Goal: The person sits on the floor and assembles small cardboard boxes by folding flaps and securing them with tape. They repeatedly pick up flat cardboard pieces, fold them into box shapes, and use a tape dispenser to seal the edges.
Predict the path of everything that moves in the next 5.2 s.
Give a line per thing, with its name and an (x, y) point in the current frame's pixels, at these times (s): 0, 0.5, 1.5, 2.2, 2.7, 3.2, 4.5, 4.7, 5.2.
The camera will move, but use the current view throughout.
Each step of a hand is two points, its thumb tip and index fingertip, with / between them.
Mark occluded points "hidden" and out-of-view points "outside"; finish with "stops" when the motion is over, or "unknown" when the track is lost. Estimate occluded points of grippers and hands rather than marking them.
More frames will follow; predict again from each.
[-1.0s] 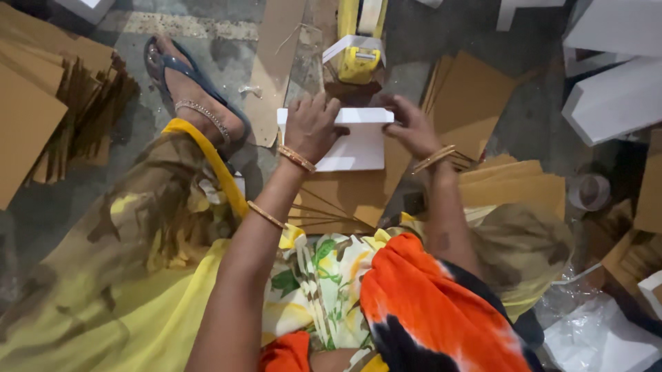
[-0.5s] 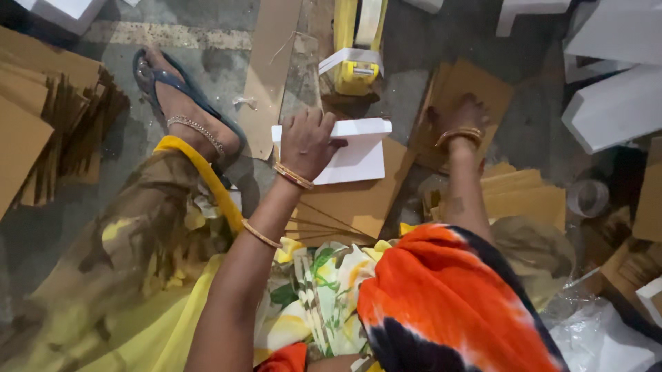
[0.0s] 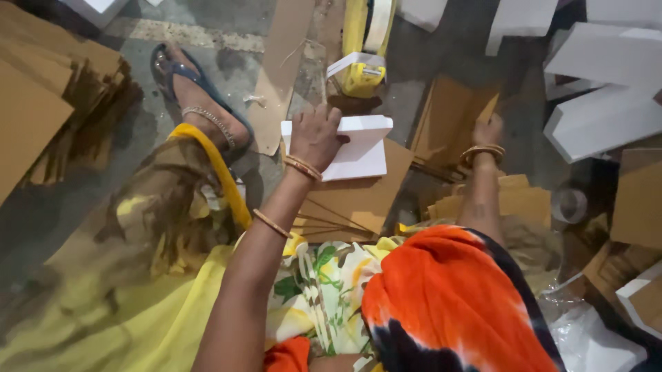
white folded cardboard box blank: (345, 143) (305, 171) (337, 133) (342, 131) (342, 129) (335, 122) stops
brown creased cardboard sheet: (465, 122) (345, 155) (339, 159) (345, 159) (340, 158) (340, 150) (341, 156) stops
left hand: (349, 141)/(336, 118) (330, 132)/(328, 125) (331, 139)/(333, 121) (325, 163)/(279, 114) (310, 142)/(294, 124) (329, 126)/(330, 118) (329, 134)/(328, 123) (325, 133)/(328, 121) (330, 137)/(332, 125)
right hand: (484, 109)/(481, 113) (363, 188)/(350, 169) (374, 160)/(389, 133) (374, 144)/(383, 121) (371, 140)/(384, 120) (382, 136)/(379, 114) (384, 138)/(387, 129) (389, 122)/(393, 98) (371, 103)/(383, 72)

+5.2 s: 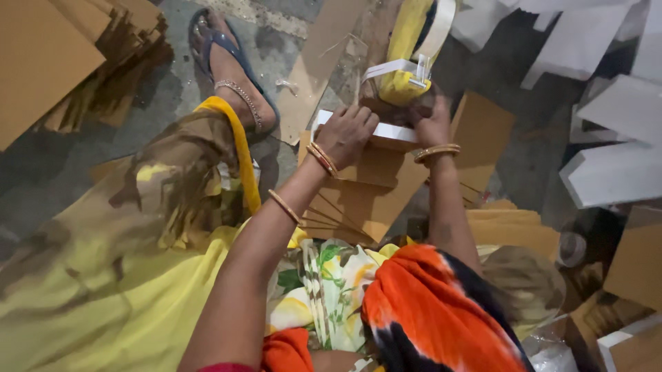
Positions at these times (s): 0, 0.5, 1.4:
white folded cardboard box blank: (368, 127) (380, 154) (390, 156)
brown creased cardboard sheet: (367, 158) (376, 181) (382, 181)
left hand: (363, 137)/(368, 125) (373, 154)/(381, 144) (347, 153)/(355, 134)
right hand: (406, 110)/(425, 81) (410, 151)/(406, 141) (441, 78)/(433, 77)

